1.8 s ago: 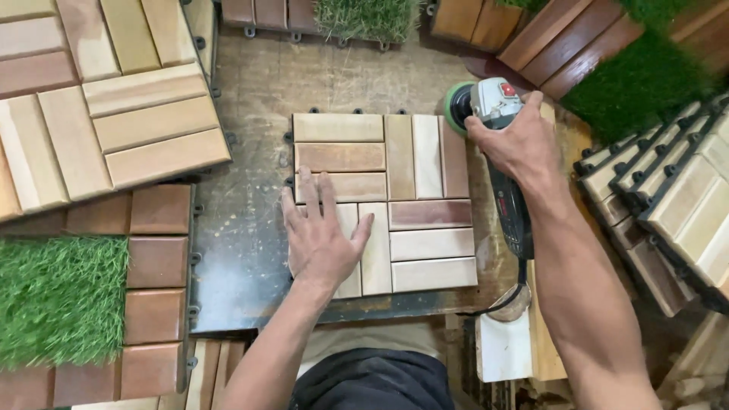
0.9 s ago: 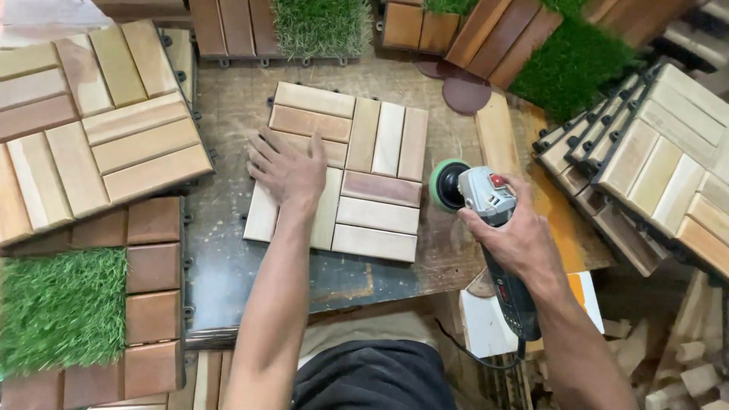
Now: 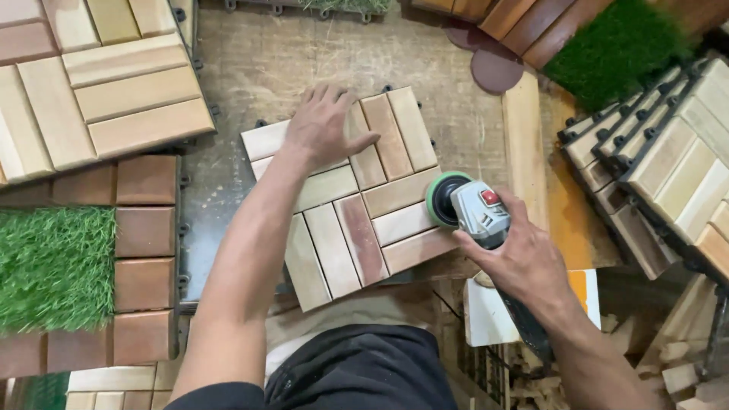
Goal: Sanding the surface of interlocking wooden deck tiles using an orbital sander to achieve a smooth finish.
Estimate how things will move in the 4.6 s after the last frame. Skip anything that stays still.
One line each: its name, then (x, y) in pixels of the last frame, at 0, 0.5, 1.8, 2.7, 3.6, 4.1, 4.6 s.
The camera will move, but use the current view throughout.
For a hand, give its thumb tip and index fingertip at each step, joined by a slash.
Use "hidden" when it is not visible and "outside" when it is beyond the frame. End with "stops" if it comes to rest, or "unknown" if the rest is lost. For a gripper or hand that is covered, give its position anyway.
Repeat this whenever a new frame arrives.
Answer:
orbital sander with green pad: (492, 241) (461, 249) (427, 227) (469, 210) (421, 205) (465, 202) (459, 213)
pale wooden deck tile with one reddish slat: (359, 191) (359, 189) (360, 172) stops
left hand: (378, 136)/(357, 100) (372, 116)/(346, 98) (322, 137)/(283, 98) (316, 136)/(283, 97) (308, 133)/(282, 98) stops
right hand: (458, 236)/(495, 192) (426, 245)/(469, 209) (392, 224)/(441, 188) (440, 192)/(488, 174) (387, 196)/(438, 165) (436, 185)/(483, 164) (429, 198)/(476, 176)

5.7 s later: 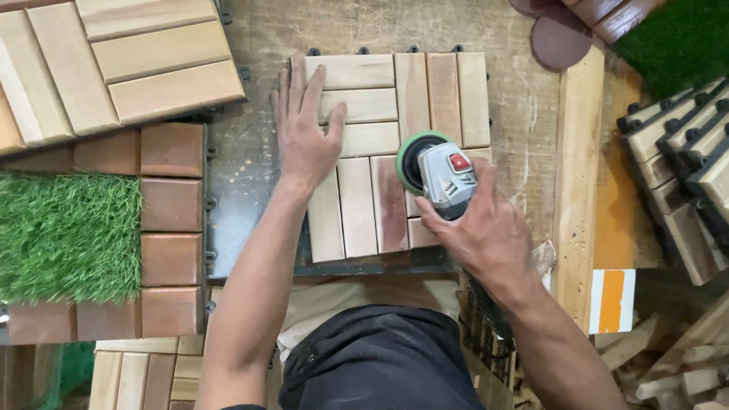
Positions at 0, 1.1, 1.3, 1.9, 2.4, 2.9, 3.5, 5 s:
orbital sander with green pad: (453, 207) (452, 199) (459, 207) (502, 245) (477, 241) (539, 214) (481, 179) (491, 227)
pale wooden deck tile with one reddish slat: (399, 154) (400, 154) (399, 153) (399, 154) (401, 154) (414, 160) (412, 154) (413, 137)
left hand: (339, 107)/(321, 66) (341, 106)/(324, 69) (340, 108)/(322, 71) (346, 112)/(323, 76) (347, 121)/(316, 84) (382, 208)/(342, 155) (384, 222)/(351, 176) (370, 185)/(350, 149)
right hand: (420, 203)/(474, 162) (422, 193)/(472, 166) (430, 207)/(480, 175) (475, 244)/(521, 216) (447, 249)/(494, 211) (516, 197)/(563, 179) (452, 171)/(500, 143) (460, 226)/(508, 197)

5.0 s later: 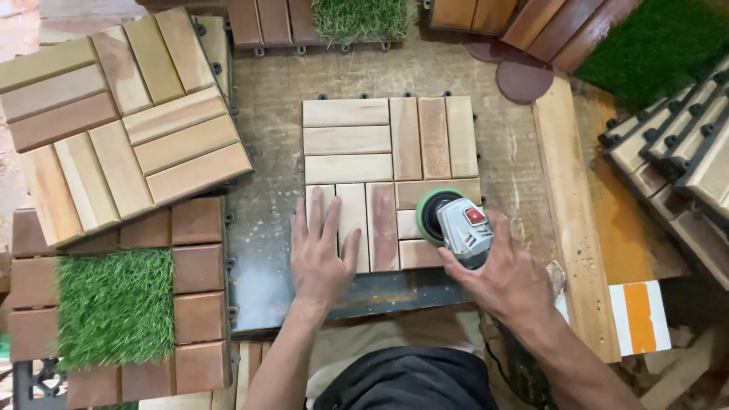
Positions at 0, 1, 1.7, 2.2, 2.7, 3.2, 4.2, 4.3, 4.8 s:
orbital sander with green pad: (475, 253) (497, 289) (499, 275) (460, 276) (488, 263) (484, 275) (512, 275) (504, 279) (470, 290)
left hand: (361, 228)/(339, 200) (346, 231)/(333, 201) (341, 230)/(332, 202) stops
right hand: (444, 256)/(489, 223) (464, 290)/(513, 254) (466, 273)/(517, 237) (429, 283)/(474, 237) (453, 262)/(506, 225) (452, 278)/(503, 241) (477, 270)/(531, 242) (469, 277)/(523, 247) (440, 297)/(485, 251)

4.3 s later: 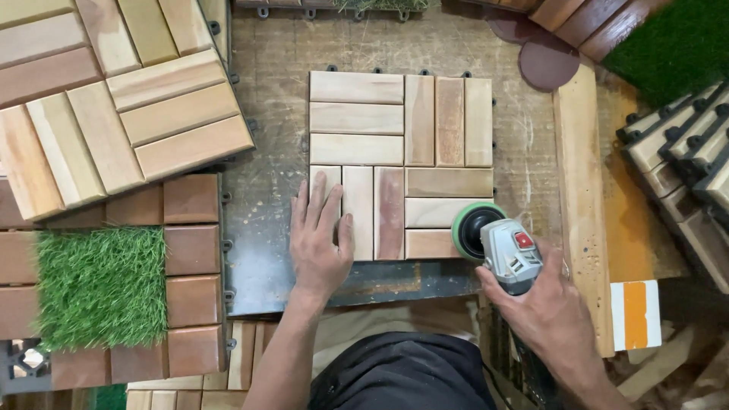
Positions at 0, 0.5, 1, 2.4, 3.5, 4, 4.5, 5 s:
orbital sander with green pad: (517, 278) (480, 287) (534, 277) (490, 270) (483, 217) (503, 213) (490, 228) (473, 221)
right hand: (482, 275)/(537, 246) (449, 292)/(497, 246) (500, 271)/(552, 241) (457, 272)/(510, 230) (444, 212)/(499, 184) (468, 203)/(520, 177) (452, 223)/(506, 193) (441, 220)/(490, 186)

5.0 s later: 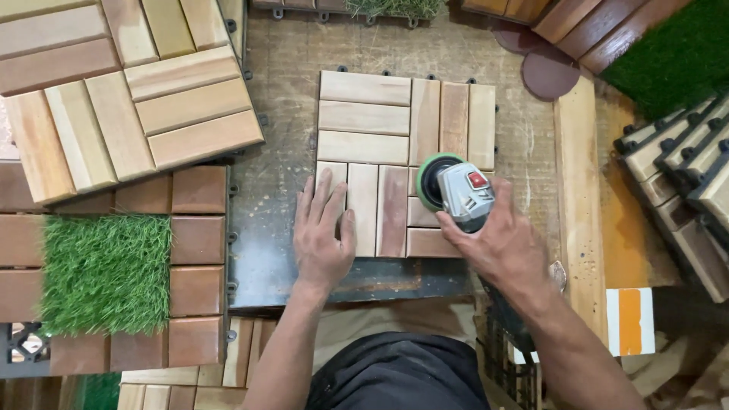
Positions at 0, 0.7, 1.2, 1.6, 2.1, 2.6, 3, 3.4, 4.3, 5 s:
orbital sander with green pad: (475, 220) (485, 219) (505, 206) (499, 211) (477, 197) (498, 186) (460, 149) (488, 106) (494, 154) (520, 150)
right hand: (444, 218)/(492, 187) (449, 213)/(503, 184) (471, 197)/(525, 173) (462, 202)/(518, 178) (444, 191)/(494, 164) (462, 175)/(516, 147) (423, 140)/(474, 111) (457, 81)/(520, 53) (460, 144)/(507, 115) (486, 133)/(538, 111)

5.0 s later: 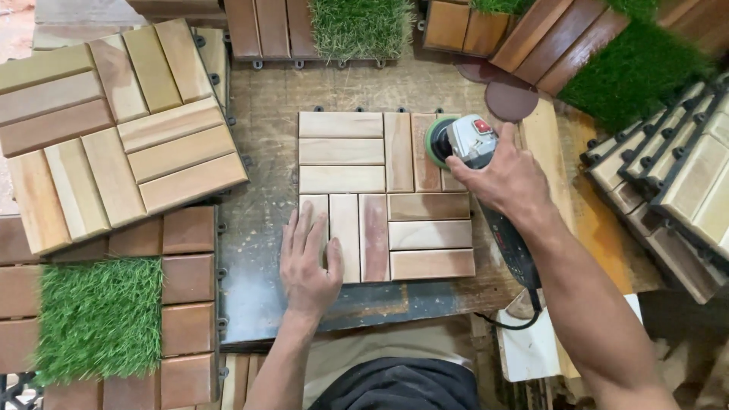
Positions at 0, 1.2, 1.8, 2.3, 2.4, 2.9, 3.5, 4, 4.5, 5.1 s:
orbital sander with green pad: (483, 171) (479, 175) (463, 150) (416, 134) (400, 132) (343, 140) (411, 135) (479, 150) (484, 207) (433, 144)
left hand: (335, 240)/(326, 216) (335, 238)/(324, 215) (335, 236)/(323, 213) (334, 236)/(323, 214) (333, 236)/(323, 215) (334, 236)/(323, 214) (338, 239)/(326, 216) (372, 213)/(333, 177) (388, 157)/(367, 121) (336, 113)/(330, 105)
right hand: (449, 158)/(497, 134) (444, 166)/(489, 141) (428, 139)/(475, 114) (379, 128)/(432, 95) (360, 123)/(414, 88) (302, 133)/(353, 91) (374, 123)/(429, 90) (443, 134)/(495, 111) (451, 201)/(495, 170) (396, 140)/(441, 110)

